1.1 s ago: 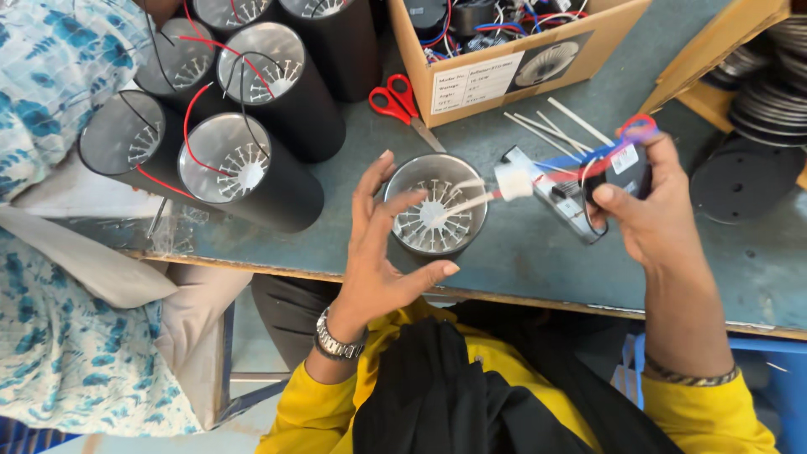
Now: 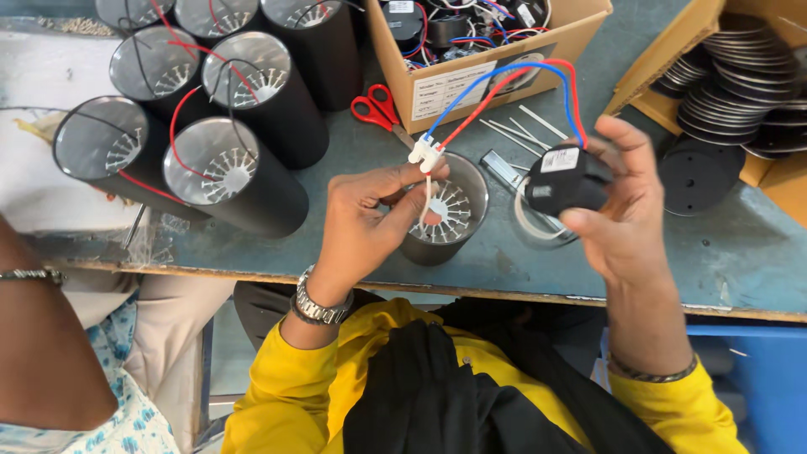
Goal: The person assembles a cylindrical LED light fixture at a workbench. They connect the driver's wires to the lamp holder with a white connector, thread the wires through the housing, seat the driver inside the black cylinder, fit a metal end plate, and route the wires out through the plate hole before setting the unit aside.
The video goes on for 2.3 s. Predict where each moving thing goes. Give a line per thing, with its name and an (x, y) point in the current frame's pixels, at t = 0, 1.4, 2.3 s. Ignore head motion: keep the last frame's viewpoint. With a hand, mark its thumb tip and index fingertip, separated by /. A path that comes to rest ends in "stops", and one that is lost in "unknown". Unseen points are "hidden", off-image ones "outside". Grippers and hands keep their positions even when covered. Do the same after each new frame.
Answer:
black round LED driver with wires and white connector: (565, 180) (440, 198) (444, 198)
left hand: (426, 190)/(436, 166) (400, 118)/(389, 76) (434, 141)/(443, 96)
right hand: (573, 211)/(592, 132) (490, 196)/(425, 177) (508, 199)/(497, 193)

